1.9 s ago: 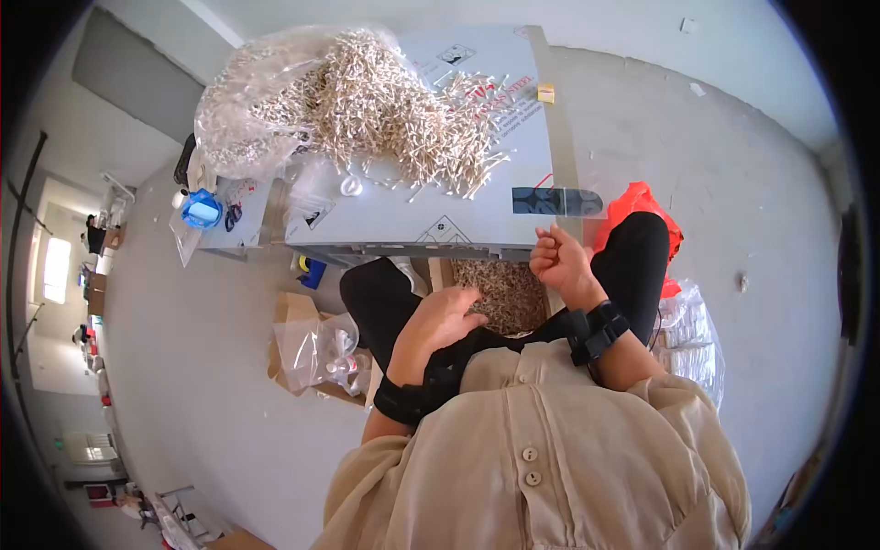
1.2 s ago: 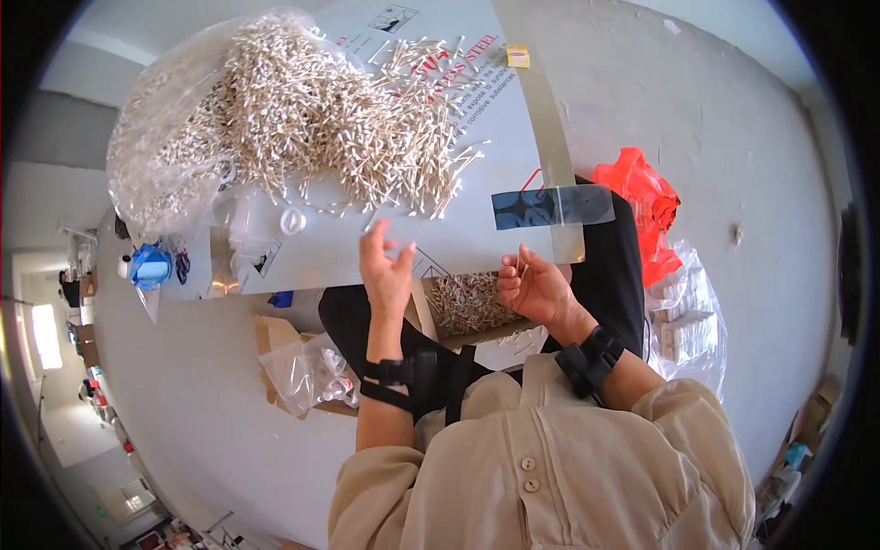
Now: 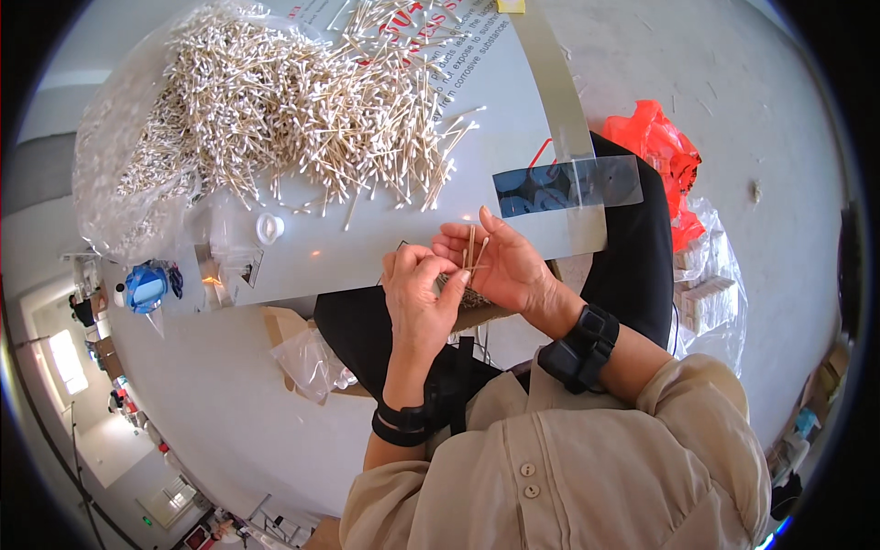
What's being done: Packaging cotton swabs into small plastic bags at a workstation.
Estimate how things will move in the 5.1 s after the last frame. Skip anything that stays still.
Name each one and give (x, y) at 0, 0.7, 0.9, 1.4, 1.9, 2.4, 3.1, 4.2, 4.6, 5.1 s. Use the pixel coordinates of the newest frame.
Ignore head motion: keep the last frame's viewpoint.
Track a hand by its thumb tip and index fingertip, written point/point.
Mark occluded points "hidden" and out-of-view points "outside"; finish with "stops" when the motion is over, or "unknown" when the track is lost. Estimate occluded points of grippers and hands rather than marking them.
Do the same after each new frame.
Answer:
small bunch of wooden swab sticks: (473, 253) (494, 248) (500, 247) (497, 247) (496, 246) (504, 237) (497, 240) (494, 244) (489, 240) hidden
left hand: (461, 272)/(451, 269) (415, 203)/(404, 182) (391, 164)/(396, 133) (432, 182)/(419, 172) (422, 164)/(405, 147) (439, 183)/(424, 173) (434, 151)/(424, 161) (398, 210)/(397, 202) (401, 215)/(400, 212) (383, 232)/(374, 225)
right hand: (481, 209)/(445, 228) (492, 223)/(486, 236) (489, 223)/(483, 235) (488, 223)/(478, 234) (487, 222)/(478, 233) (495, 212)/(480, 215) (479, 216)/(460, 224) (500, 205)/(469, 218) (516, 188)/(463, 204) (464, 303)/(454, 292)

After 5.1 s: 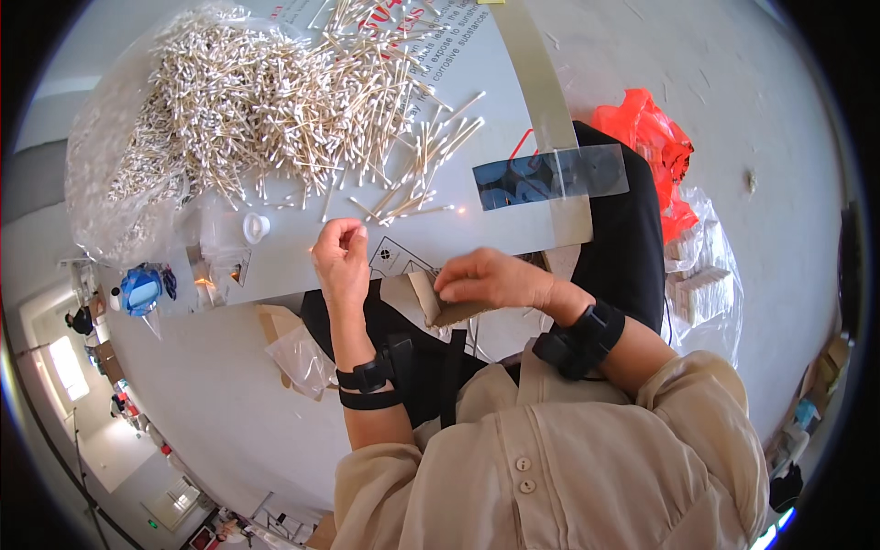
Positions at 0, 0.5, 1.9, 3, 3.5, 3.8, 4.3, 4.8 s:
bundle of cotton swabs: hidden hidden hidden (467, 222) (461, 223) (461, 223) (460, 211) (454, 208)
left hand: (365, 229)/(356, 223) (391, 223)/(370, 208) (402, 215)/(398, 215) (432, 215)/(433, 207) (415, 208)/(410, 200) (419, 207)/(418, 202) (401, 213)/(405, 196) (388, 210)/(388, 203)
right hand: (446, 298)/(437, 288) (456, 233)/(461, 222) (494, 218)/(503, 216) (488, 219)/(486, 204) (462, 183)/(469, 177) (496, 165)/(500, 168) (485, 185)/(487, 173) (478, 212)/(471, 187)

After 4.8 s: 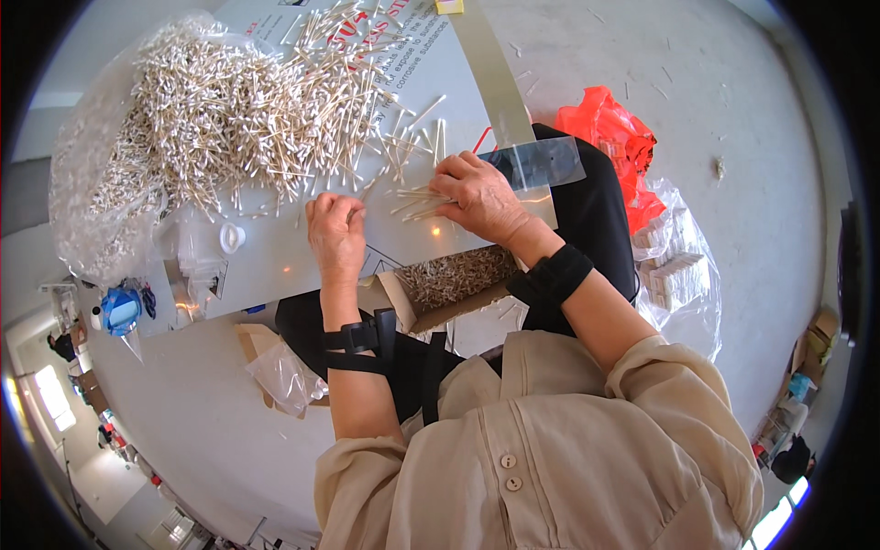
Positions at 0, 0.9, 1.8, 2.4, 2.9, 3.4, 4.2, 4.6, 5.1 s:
bundle of cotton swabs: (421, 205) (445, 198) (436, 198) (427, 200) (433, 198) (435, 198) (453, 185) (449, 190) (459, 193)
left hand: (358, 214)/(358, 208) (443, 222)/(425, 182) (444, 220)/(414, 184) (375, 145)/(373, 141) (395, 216)/(394, 204) (377, 171)/(377, 157) (438, 193)/(409, 161) (419, 210)/(413, 180) unknown
right hand: (445, 211)/(436, 187) (450, 142)/(437, 133) (440, 176)/(444, 173) (457, 204)/(458, 191) (466, 202)/(467, 186) (477, 199)/(476, 184) (493, 161)/(484, 137) (480, 178)/(477, 163) (467, 180)/(470, 175)

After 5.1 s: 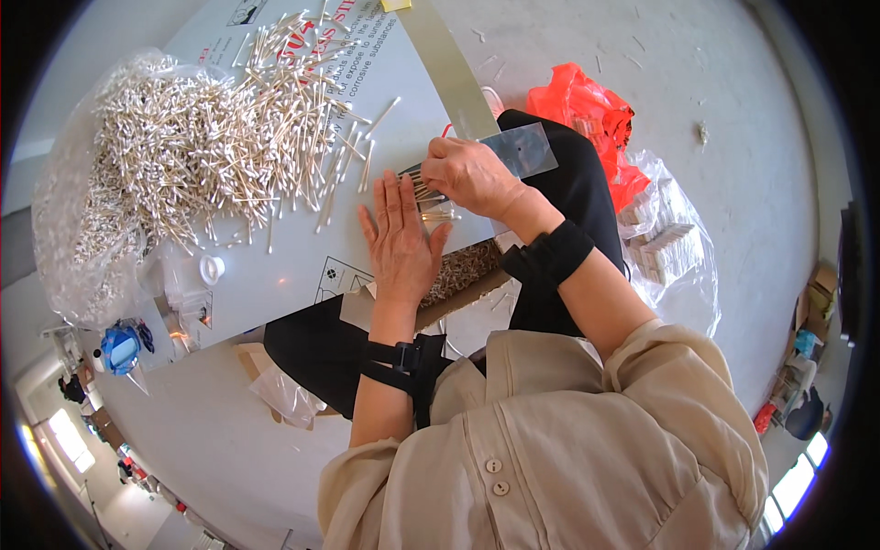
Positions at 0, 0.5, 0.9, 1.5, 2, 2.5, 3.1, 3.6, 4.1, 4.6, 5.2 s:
bundle of cotton swabs: (426, 197) (428, 186) (426, 185) (418, 185) (414, 187) stops
right hand: (434, 181)/(435, 176) (463, 173)/(461, 170) (469, 169)/(457, 162) (472, 188)/(464, 182) (470, 190)/(462, 189) (467, 184)/(461, 175) (479, 218)/(484, 214) (478, 223)/(483, 223) (473, 213)/(474, 212) (456, 224)/(459, 216) (482, 284)/(490, 274)

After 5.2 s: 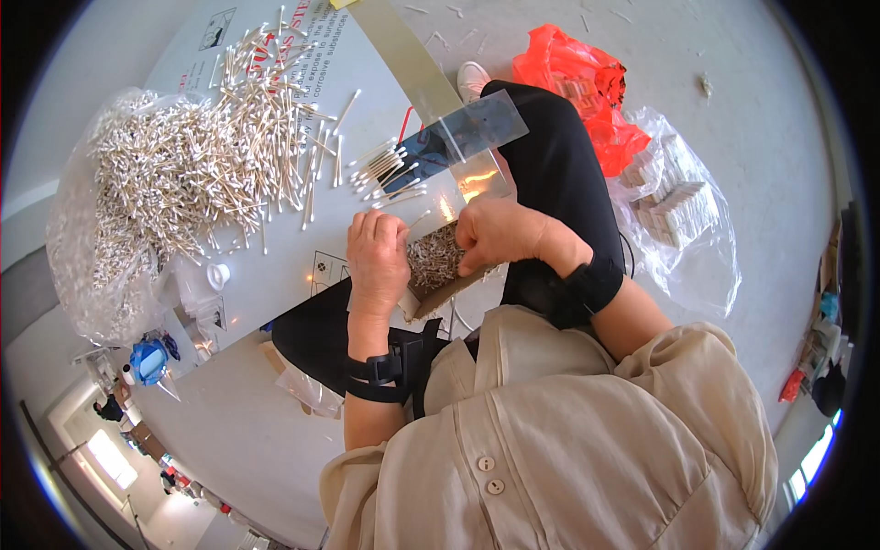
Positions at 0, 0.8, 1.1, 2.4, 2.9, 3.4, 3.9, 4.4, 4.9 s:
left hand: (403, 229)/(399, 229) (400, 222)/(397, 224) (399, 222)/(395, 223) (406, 220)/(404, 219) (399, 185)/(354, 154) (338, 182)/(325, 157) (394, 178)/(345, 146) (441, 208)/(380, 168) (384, 206)/(380, 190)
right hand: (471, 262)/(478, 251) (435, 205)/(423, 203) (437, 210)/(423, 206) (487, 264)/(490, 259) (439, 158)/(431, 147) (411, 137)/(399, 114) (427, 121)/(412, 104) (415, 135)/(404, 122) (422, 179)/(426, 176)

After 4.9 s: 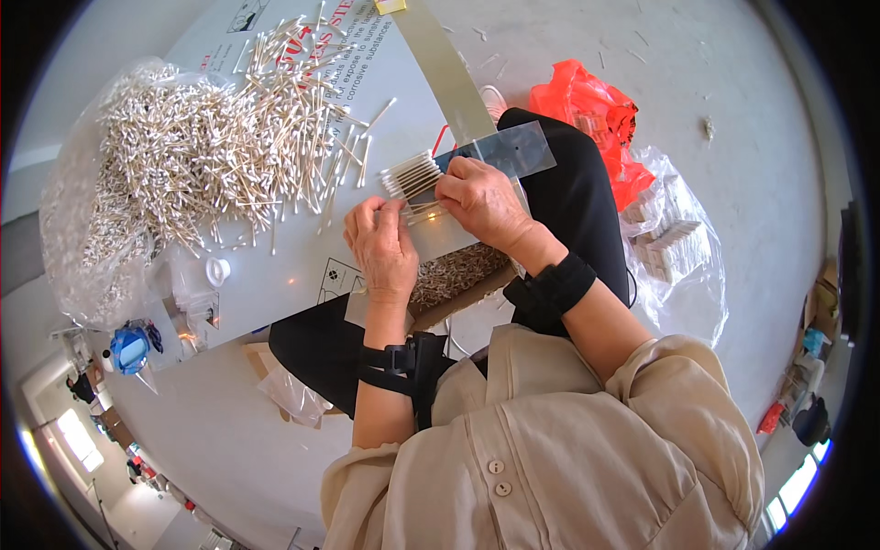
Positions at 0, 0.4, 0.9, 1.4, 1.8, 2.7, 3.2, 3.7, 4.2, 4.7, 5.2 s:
bundle of cotton swabs: (415, 183) (414, 182) (415, 181) (419, 181) (421, 183) (420, 183) (426, 183) (437, 179) stops
left hand: (402, 220)/(401, 204) (412, 221)/(407, 208) (423, 224)/(406, 194) (422, 192)/(380, 158) (383, 164)/(368, 138) (384, 174)/(369, 147) (409, 199)/(370, 163) (451, 208)/(410, 158) unknown
right hand: (444, 198)/(449, 196) (446, 201)/(453, 197) (451, 199)/(452, 194) (460, 152)/(446, 134) (444, 150)/(434, 127) (447, 147)/(433, 129) (466, 152)/(457, 133) (472, 188)/(467, 180) (466, 191)/(462, 188) (468, 188)/(463, 178) (467, 181)/(458, 169)

